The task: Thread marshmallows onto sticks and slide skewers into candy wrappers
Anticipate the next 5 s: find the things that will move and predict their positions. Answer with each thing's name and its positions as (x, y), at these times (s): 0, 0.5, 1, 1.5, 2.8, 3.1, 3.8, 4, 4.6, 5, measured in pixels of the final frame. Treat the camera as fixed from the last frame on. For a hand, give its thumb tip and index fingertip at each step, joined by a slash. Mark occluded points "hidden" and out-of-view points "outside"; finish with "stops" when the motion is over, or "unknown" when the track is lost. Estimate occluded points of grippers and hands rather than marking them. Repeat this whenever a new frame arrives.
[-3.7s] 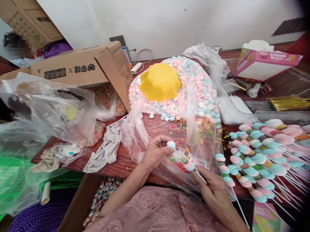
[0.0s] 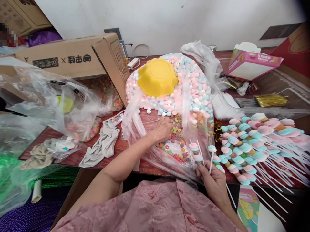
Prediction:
white stick, first marshmallow skewer: (197, 155) (189, 155) (188, 157) (186, 156) (194, 150) stops
spare white stick: (211, 162) (205, 164) (199, 165) (195, 166) (210, 164) stops
pink and blue marshmallow: (197, 157) (190, 157) (188, 157) (185, 156) (195, 153) stops
pastel marshmallow: (194, 147) (184, 146) (182, 148) (178, 149) (192, 145) stops
small gummy candy ring: (196, 152) (187, 152) hidden hidden hidden hidden hidden hidden hidden hidden
yellow-green gummy candy ring: hidden (177, 137) (178, 144) (175, 145) (189, 141) stops
left hand: (170, 130)/(171, 131) (180, 142)/(174, 137) (179, 150)/(180, 146) (178, 147)/(178, 143) (151, 117)/(152, 120) (152, 115)/(152, 118) (155, 122)/(155, 123) (154, 125)/(156, 128) (156, 128)/(157, 129) (158, 127)/(160, 128)
right hand: (198, 164)/(198, 171) (192, 163)/(191, 170) (192, 163)/(193, 172) (189, 164)/(183, 161) (194, 160)/(195, 166) unknown

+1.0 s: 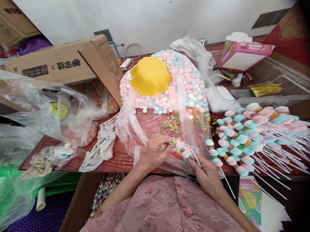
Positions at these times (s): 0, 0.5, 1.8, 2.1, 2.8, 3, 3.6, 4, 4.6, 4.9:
white stick, first marshmallow skewer: (186, 153) (183, 152) (191, 146) (191, 146) (190, 147) (190, 147) (191, 147) (191, 148) (178, 150) (178, 152)
spare white stick: (197, 160) (193, 161) (208, 158) (207, 158) (207, 159) (207, 159) (206, 159) (208, 161) (192, 161) (192, 164)
pink and blue marshmallow: (186, 153) (183, 152) (192, 149) (192, 149) (192, 149) (192, 149) (192, 149) (191, 150) (181, 152) (181, 154)
pastel marshmallow: (179, 145) (176, 146) (189, 141) (189, 141) (188, 141) (188, 141) (188, 142) (188, 142) (173, 145) (174, 146)
blue and white marshmallow: hidden hidden hidden (151, 123) (151, 123) (151, 123) (153, 124) (153, 124) (163, 134) (164, 137)
yellow-green gummy candy ring: (173, 141) (171, 143) (186, 138) (186, 138) (185, 138) (185, 138) (185, 138) (185, 139) (170, 142) (170, 143)
left hand: (175, 147)/(175, 143) (174, 144)/(175, 140) (148, 117)/(148, 119) (148, 114)/(148, 117) (151, 121)/(152, 122) (151, 125)/(153, 127) (153, 127)/(154, 128) (154, 126)/(157, 127) (163, 136)/(163, 130) (167, 141)/(165, 134)
right hand: (189, 159)/(191, 168) (186, 160)/(181, 157) (192, 156)/(193, 161) unknown

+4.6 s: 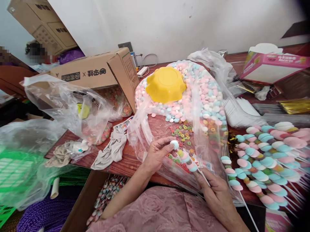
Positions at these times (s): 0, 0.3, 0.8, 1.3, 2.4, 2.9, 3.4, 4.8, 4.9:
white stick, first marshmallow skewer: (189, 163) (190, 165) (190, 166) (192, 164) (192, 161) (198, 160) (293, 172) hidden hidden
spare white stick: (205, 179) (205, 182) (206, 187) (215, 185) (192, 178) (210, 184) hidden hidden (238, 189)
pastel marshmallow: (184, 157) (185, 158) (184, 158) (187, 157) (185, 155) (192, 154) hidden hidden hidden
blue and white marshmallow: (174, 144) (175, 147) (177, 150) (180, 150) (182, 149) (189, 148) hidden hidden hidden
left hand: (175, 146)/(175, 140) (179, 152)/(176, 144) (176, 153)/(180, 149) (179, 155)/(182, 150) (189, 142)/(186, 149) (197, 142)/(193, 147) (184, 148)/(182, 143) (172, 146)/(175, 148) (168, 137)/(170, 139)
right hand: (196, 176)/(193, 180) (197, 177)/(194, 182) (198, 178)/(197, 186) (197, 176)/(196, 184) (199, 173)/(192, 177) (207, 172)/(199, 174) outside unknown

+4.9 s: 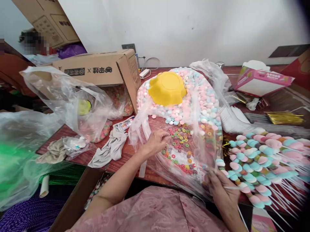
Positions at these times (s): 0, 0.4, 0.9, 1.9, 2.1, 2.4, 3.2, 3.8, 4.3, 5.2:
white stick, second marshmallow skewer: hidden (204, 163) (204, 164) (203, 166) (201, 166) (201, 167) (200, 162) (183, 159) (181, 161) (182, 167)
spare white stick: (232, 188) (218, 179) (218, 182) (218, 186) (216, 186) (216, 186) (216, 184) (191, 175) (191, 174) (191, 178)
light blue marshmallow: hidden hidden hidden hidden hidden (168, 124) (170, 131) (171, 144) (171, 147) (174, 149)
left hand: (169, 138)/(170, 141) (166, 126)/(168, 124) (160, 135)/(160, 138) (166, 129)/(170, 131) (166, 124)/(170, 125) (166, 127)/(169, 128) (172, 131)/(173, 127) (173, 149)/(170, 140) (171, 152)/(173, 145) (174, 153)/(175, 147)
right hand: (211, 175)/(205, 173) (201, 174)/(198, 175) (201, 174)/(197, 172) (202, 174)/(197, 171) (200, 175)/(196, 171) (201, 174)/(197, 170) (201, 174)/(194, 165) (196, 179)/(184, 161) (188, 172)/(180, 161) (184, 174)/(175, 164)

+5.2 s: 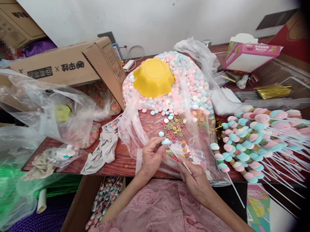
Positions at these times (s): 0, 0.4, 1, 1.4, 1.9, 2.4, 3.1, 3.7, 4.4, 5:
white stick, second marshmallow skewer: (178, 158) (185, 154) (191, 149) (185, 152) (181, 154) (179, 153) (177, 157) (187, 150) (188, 148) (183, 153)
spare white stick: (187, 168) (200, 165) (206, 164) (199, 168) (195, 169) (194, 175) (197, 171) (204, 167) (200, 166) (195, 176)
light blue marshmallow: (166, 142) (182, 151) (191, 148) (184, 151) (180, 152) (178, 152) (177, 156) (187, 149) (187, 147) (183, 152)
pale blue marshmallow: (161, 134) (161, 134) (161, 134) (161, 134) (161, 134) (161, 134) (161, 134) (166, 128) (176, 137) (166, 141)
red-orange gummy candy ring: hidden hidden hidden (167, 137) (169, 144) (170, 146) (173, 152) (184, 145) (182, 144) (177, 149)
left hand: (167, 146)/(167, 140) (180, 156)/(186, 149) (169, 136)/(169, 135) (169, 139)/(167, 137) (170, 149)/(168, 146) (169, 146)/(166, 139) (175, 156)/(173, 153) (167, 130)/(167, 133) (179, 142)/(178, 133) (172, 147)/(167, 138)
right hand: (180, 165)/(171, 156) (185, 162)/(176, 156) (197, 162)/(189, 158) (193, 165)/(184, 159) (188, 166)/(180, 161) (189, 168)/(180, 159) (184, 169)/(175, 166) (193, 163)/(187, 158) (196, 161)/(186, 155) (196, 166)/(187, 158)

